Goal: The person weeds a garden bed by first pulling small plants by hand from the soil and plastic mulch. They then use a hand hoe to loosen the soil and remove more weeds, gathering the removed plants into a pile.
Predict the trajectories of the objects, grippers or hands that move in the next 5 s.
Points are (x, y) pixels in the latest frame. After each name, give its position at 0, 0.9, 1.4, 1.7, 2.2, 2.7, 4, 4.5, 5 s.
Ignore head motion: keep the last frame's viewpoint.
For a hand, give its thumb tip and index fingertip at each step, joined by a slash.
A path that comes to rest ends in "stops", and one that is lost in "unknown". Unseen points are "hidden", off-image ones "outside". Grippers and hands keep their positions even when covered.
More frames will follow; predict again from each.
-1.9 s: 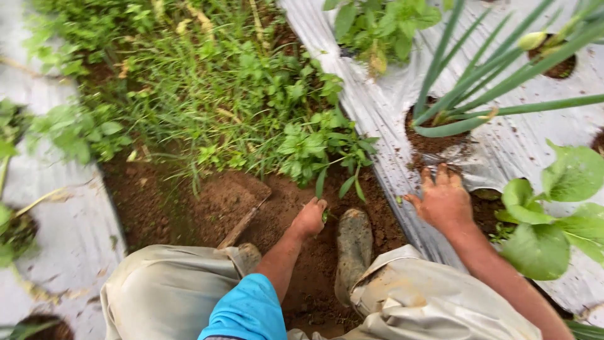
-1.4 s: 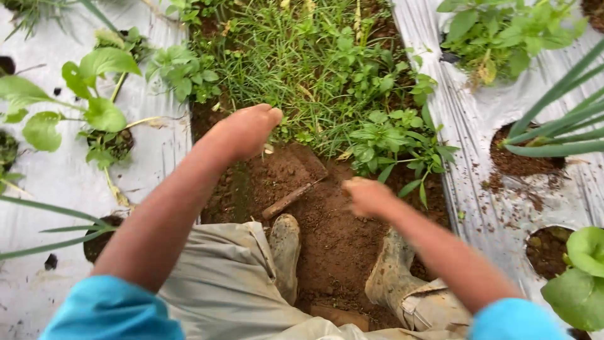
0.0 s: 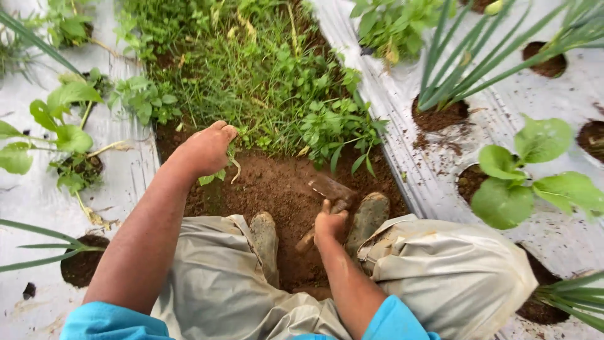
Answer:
hand hoe with wooden handle: (334, 205) (415, 161) (386, 137) (387, 134) (381, 140) (376, 169) (398, 164) (395, 162) (394, 160)
bunch of leafy green weeds: (332, 127) (332, 127) (332, 127) (332, 127) (332, 127) (317, 118) (328, 133) (295, 152) (314, 137)
left hand: (212, 150)/(231, 133) (374, 143)/(369, 121) (363, 150)/(362, 142) (360, 148)/(363, 141) (352, 154)/(355, 151) (360, 126)/(345, 126) (367, 112)/(354, 123) (321, 134)/(316, 138) (350, 125)/(344, 120)
right hand: (328, 197)/(335, 210) (393, 168)/(412, 172) (371, 149)/(384, 145) (372, 147)/(387, 143) (368, 156)/(383, 150) (360, 180)/(376, 180) (374, 172)/(401, 180) (374, 172)/(395, 173) (369, 167)/(395, 177)

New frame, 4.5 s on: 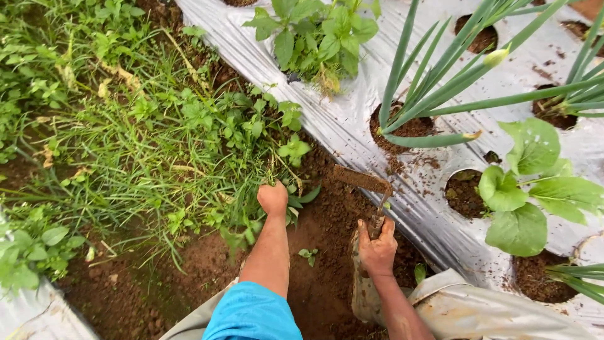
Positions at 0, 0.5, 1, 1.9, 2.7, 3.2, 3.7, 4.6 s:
hand hoe with wooden handle: (377, 200) (374, 197) (362, 198) (329, 191) (329, 191) (331, 217) (315, 198) (314, 204)
bunch of leafy green weeds: (257, 215) (271, 191) (277, 206) (260, 191) (260, 200) (252, 206) (246, 204) (246, 205)
left hand: (277, 180)/(272, 186) (305, 160)/(295, 155) (286, 207)/(281, 208) (293, 194)/(297, 192) (280, 199)/(280, 200) (272, 211)/(272, 211) (267, 212)/(267, 213) (265, 211)/(265, 214)
right hand: (362, 224)/(383, 215) (355, 221)/(382, 216) (344, 217)/(359, 217) (320, 209)/(330, 206) (319, 208)/(329, 208) (317, 228)/(326, 233) (298, 204)/(307, 208) (297, 210)/(306, 215)

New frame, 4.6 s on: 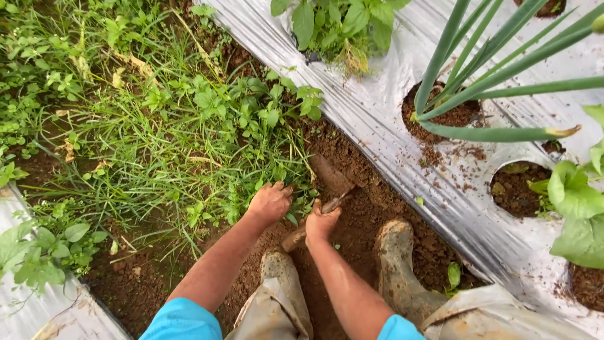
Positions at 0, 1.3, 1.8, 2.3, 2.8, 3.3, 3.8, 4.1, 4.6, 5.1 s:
hand hoe with wooden handle: (336, 195) (343, 203) (348, 204) (352, 212) (351, 222) (352, 215) (329, 219) (334, 211) (333, 186) (337, 186)
bunch of leafy green weeds: (264, 198) (274, 200) (273, 201) (254, 207) (250, 207) (249, 208) (243, 205) (241, 205) stops
left hand: (283, 204)/(284, 206) (297, 200)/(302, 197) (294, 202)/(303, 201) (282, 211)/(283, 211) (283, 210)/(284, 208) (277, 210)/(280, 209) (269, 206)/(272, 207) (267, 203)/(271, 205) (268, 203)/(272, 204) (262, 205)/(271, 205)
right hand: (318, 202)/(327, 207) (324, 222)/(331, 220) (330, 225)/(338, 223) (327, 227)/(333, 226) (330, 240)/(340, 238) (329, 230)/(338, 228) (320, 239)/(327, 236) (317, 229)/(325, 229) (306, 204)/(322, 202) (319, 209)/(330, 206)

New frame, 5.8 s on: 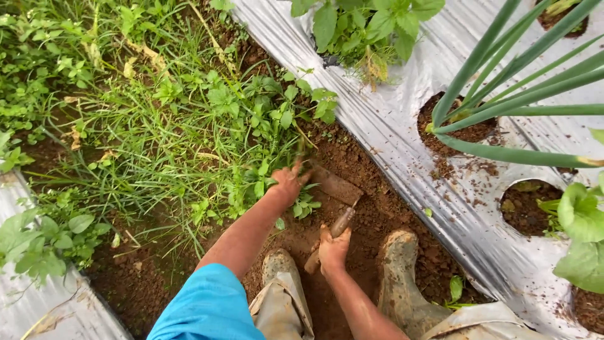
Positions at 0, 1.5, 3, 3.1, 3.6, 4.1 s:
hand hoe with wooden handle: (344, 208) (320, 207) (346, 224) (347, 223) (330, 209) (318, 185)
bunch of leafy green weeds: (272, 187) (251, 209) (257, 226) (272, 230) (236, 228) (240, 223)
left hand: (286, 190)/(307, 175) (269, 212)/(281, 203) (279, 240)/(290, 236) (289, 248)/(303, 247) (260, 231)/(266, 225) (264, 223)/(270, 216)
right hand: (325, 225)/(333, 225) (312, 227)/(319, 225) (331, 252)/(338, 248) (331, 252)/(339, 248) (312, 236)/(321, 235) (301, 211)/(311, 210)

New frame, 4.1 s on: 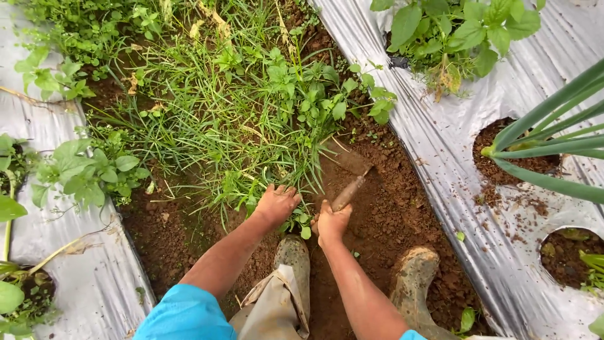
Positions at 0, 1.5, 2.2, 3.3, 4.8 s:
hand hoe with wooden handle: (351, 182) (347, 168) (339, 169) (338, 182) (362, 220)
bunch of leafy green weeds: (267, 200) (263, 197) (259, 192) (259, 196) (310, 186)
left hand: (290, 206)/(297, 201) (283, 199)/(289, 193) (281, 195)/(287, 188) (279, 196)/(285, 191) (325, 200)/(349, 201)
right hand: (328, 203)/(338, 205) (323, 190)/(335, 192) (319, 188)/(329, 190) (321, 197)/(332, 196) (336, 240)/(346, 240)

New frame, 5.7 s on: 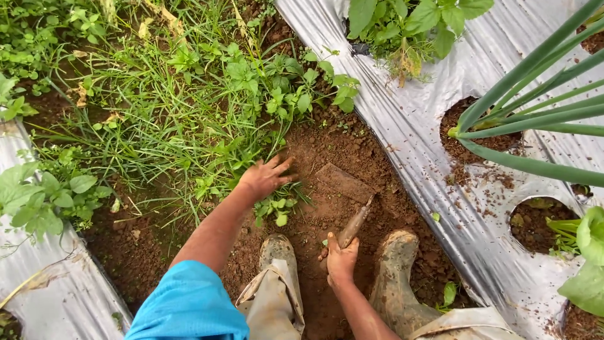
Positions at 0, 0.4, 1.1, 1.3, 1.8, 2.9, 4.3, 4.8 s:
hand hoe with wooden handle: (357, 208) (325, 181) (341, 189) (340, 196) (334, 225) (312, 204) (349, 189) (354, 197)
bunch of leafy green weeds: (253, 182) (245, 182) (240, 181) (242, 180) (271, 209) (215, 220) (206, 231) (205, 232)
left hand: (261, 179)/(296, 175) (268, 183)/(273, 183) (254, 186)/(273, 172) (249, 185)/(275, 174) (276, 214)/(315, 216) (234, 228)/(243, 221) (227, 232)/(231, 219) (228, 228)/(230, 218)
right hand: (331, 234)/(340, 237) (307, 205)/(317, 203) (320, 216)/(328, 214) (318, 227)/(326, 224) (315, 250)/(323, 247) (300, 232)/(311, 230) (332, 221)/(340, 216) (332, 249)/(333, 241)

